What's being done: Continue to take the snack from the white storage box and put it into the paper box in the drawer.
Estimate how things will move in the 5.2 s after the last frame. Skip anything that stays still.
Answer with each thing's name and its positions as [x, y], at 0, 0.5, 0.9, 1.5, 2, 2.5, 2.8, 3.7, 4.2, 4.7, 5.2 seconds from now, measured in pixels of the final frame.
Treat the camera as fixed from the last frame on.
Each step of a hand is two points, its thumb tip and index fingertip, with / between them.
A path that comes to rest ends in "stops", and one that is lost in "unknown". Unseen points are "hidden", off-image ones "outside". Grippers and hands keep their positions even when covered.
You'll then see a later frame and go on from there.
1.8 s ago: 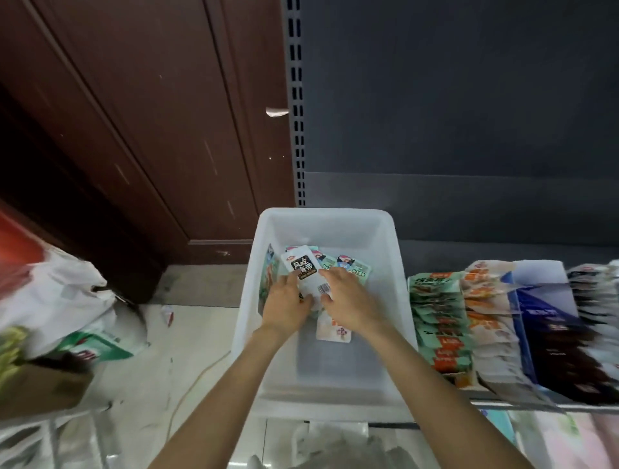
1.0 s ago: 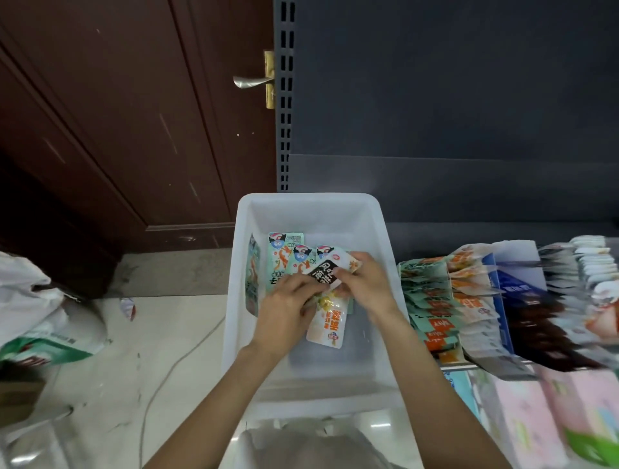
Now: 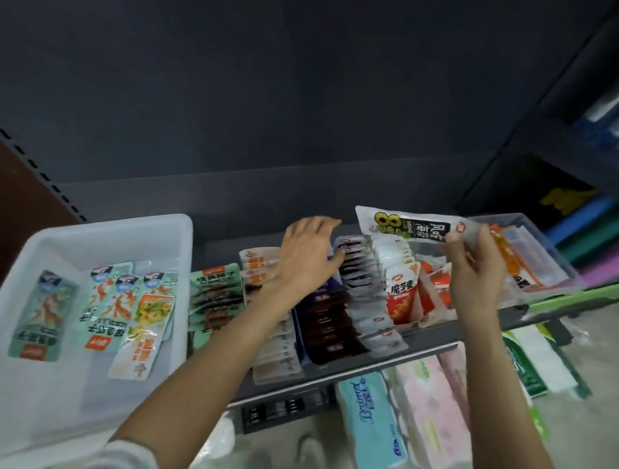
white snack packet with black label: [416, 227] [361, 235] [348, 249] [351, 243] stops
white and orange snack packet: [142, 336] [142, 336] [142, 336] [142, 336] [142, 336] [94, 304] [150, 286] [258, 268] [261, 266] stops
green snack packet: [160, 292] [160, 292] [160, 292] [160, 292] [160, 292] [160, 292] [160, 292] [160, 292] [160, 292] [159, 297] [125, 310]
green snack packet: [113, 312] [113, 312] [113, 312] [113, 312] [113, 312] [113, 312] [113, 312] [113, 312] [113, 312] [122, 302] [123, 289]
left hand: [343, 245]/[339, 215] [347, 263]/[353, 253] [343, 272]/[347, 250] [142, 313]/[141, 303] [104, 344]/[100, 328] [82, 325]/[72, 296] [133, 304]/[136, 297] [249, 291]/[256, 281] [132, 286]/[141, 282] [119, 327]/[118, 304] [97, 301]/[95, 264]
right hand: [451, 231]/[451, 244] [380, 219]/[367, 214] [363, 242]/[337, 235] [221, 313]/[196, 311] [126, 339]/[108, 333] [83, 300]/[89, 289] [140, 294]/[140, 257] [269, 258]/[264, 258] [192, 246]/[183, 225] [143, 318]/[162, 290] [127, 316]/[127, 292]

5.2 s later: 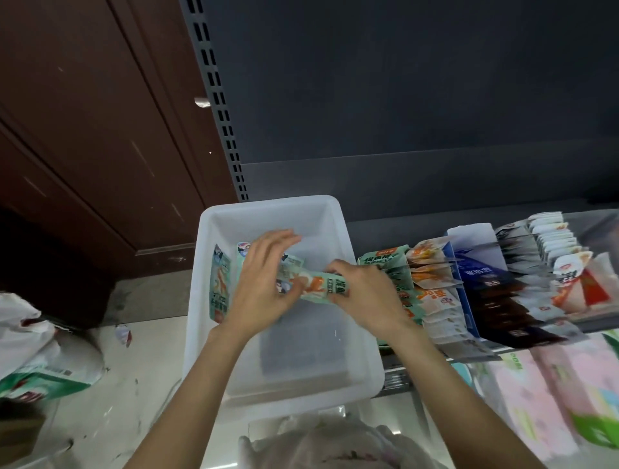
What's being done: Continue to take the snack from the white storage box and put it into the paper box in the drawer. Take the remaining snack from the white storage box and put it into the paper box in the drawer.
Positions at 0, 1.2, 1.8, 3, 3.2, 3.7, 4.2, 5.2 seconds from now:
green snack packet: [313, 284] hidden [384, 255] hidden hidden hidden hidden hidden
green snack packet: [291, 263] [291, 263] [287, 298] [412, 255] [400, 258] [377, 256] [377, 256] hidden
green snack packet: [246, 252] [246, 252] [246, 252] [246, 252] [246, 252] [246, 252] [258, 266] [421, 247]
left hand: [304, 274]/[301, 241] [297, 264]/[297, 258] [272, 310]/[260, 290] [403, 248]/[400, 243] [386, 257]/[389, 255] [333, 260]/[336, 252] [260, 290]/[245, 267] [391, 246]/[395, 242]
right hand: [325, 290]/[323, 268] [358, 253]/[346, 245] [294, 300]/[283, 278] [430, 252]/[430, 244] [415, 257]/[414, 252] [380, 250]/[372, 246] [279, 295]/[265, 277] [426, 246]/[426, 236]

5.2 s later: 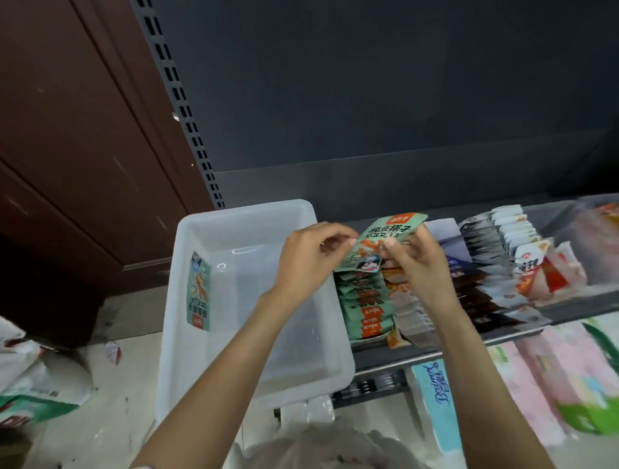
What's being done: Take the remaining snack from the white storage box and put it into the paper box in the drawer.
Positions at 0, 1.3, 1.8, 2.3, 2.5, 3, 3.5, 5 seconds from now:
green snack packet: [381, 242] [354, 253] [353, 251] [353, 251] [353, 251] [353, 251] [353, 251] hidden
green snack packet: [198, 291] [198, 291] [198, 291] [197, 283] [196, 283] [199, 286] [200, 276] [362, 233]
left hand: [352, 242]/[356, 237] [339, 258]/[340, 259] [188, 300]/[177, 284] [175, 319]/[171, 301] [173, 317]/[170, 298] [174, 318]/[168, 300] [185, 295]/[169, 267] [350, 271]/[354, 259]
right hand: [385, 240]/[386, 231] [377, 261]/[358, 257] [254, 280]/[247, 271] [199, 317]/[198, 271] [204, 312]/[190, 266] [201, 329]/[199, 272] [221, 279]/[223, 284] [391, 213]/[390, 208]

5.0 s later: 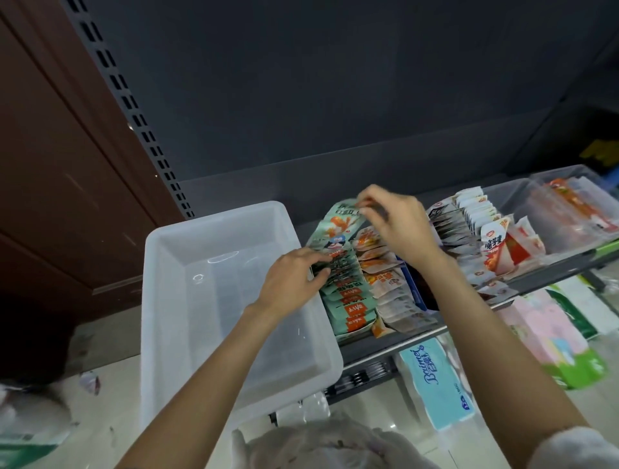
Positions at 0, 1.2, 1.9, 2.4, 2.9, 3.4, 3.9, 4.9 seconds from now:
green snack packet: [336, 228] hidden [348, 241] stops
bunch of white snack packets: [465, 251] [465, 251] [477, 253] [476, 249] [483, 250] [473, 247] [475, 244] [459, 237]
left hand: [328, 267]/[331, 255] [407, 231]/[409, 218] [463, 248]/[452, 222] [451, 221]/[446, 216] [465, 225]/[464, 220] [477, 275]/[464, 254] [452, 259]/[455, 247] [466, 254]/[466, 247]
right hand: [361, 206]/[360, 201] [478, 232]/[470, 215] [454, 204]/[447, 200] [489, 216]/[478, 200] [475, 235]/[470, 232] [459, 234]/[452, 219] [483, 226]/[471, 208] [484, 283]/[473, 263]

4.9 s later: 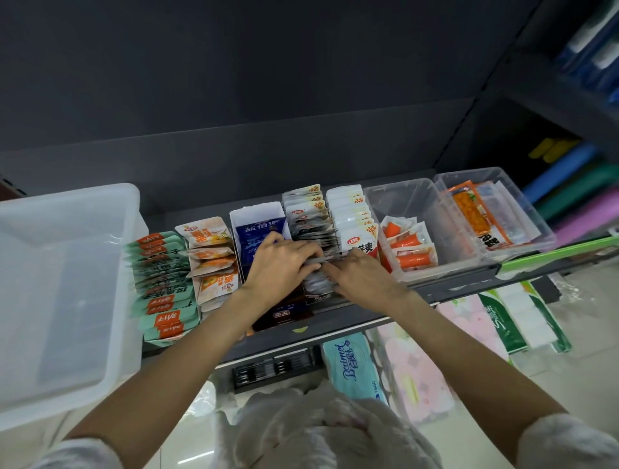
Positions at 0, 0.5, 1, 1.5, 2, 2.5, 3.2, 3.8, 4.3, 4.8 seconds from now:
left hand: [316, 263]/[315, 255] [320, 248]/[316, 241] [324, 253]/[321, 249] [321, 261]/[325, 252] [298, 271]/[297, 246] [320, 291]/[303, 254] [330, 264]/[308, 232] [317, 263]/[304, 230] [317, 271]/[313, 255] [316, 272]/[313, 256]
right hand: [340, 295]/[331, 272] [342, 292]/[330, 278] [338, 278]/[331, 257] [341, 274]/[338, 260] [330, 285]/[345, 257] [336, 281]/[344, 249] [326, 283]/[328, 241] [321, 279]/[333, 228] [316, 237]/[304, 213] [324, 234]/[300, 231]

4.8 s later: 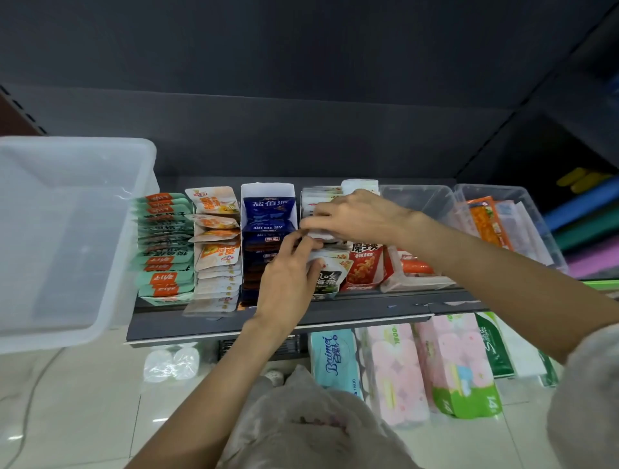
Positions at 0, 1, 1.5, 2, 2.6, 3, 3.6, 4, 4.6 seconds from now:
left hand: [317, 259]/[317, 242] [317, 258]/[312, 227] [335, 251]/[314, 200] [333, 249]/[324, 238] [326, 251]/[324, 240] [327, 247]/[303, 211] [328, 234]/[306, 201] [355, 253]/[324, 198] [351, 222]/[313, 183]
right hand: [332, 224]/[308, 216] [320, 225]/[292, 212] [368, 219]/[361, 199] [342, 239]/[329, 244] [340, 244]/[333, 243] [361, 234]/[355, 227] [350, 233]/[355, 210] [329, 189]/[325, 175] [330, 178]/[324, 161]

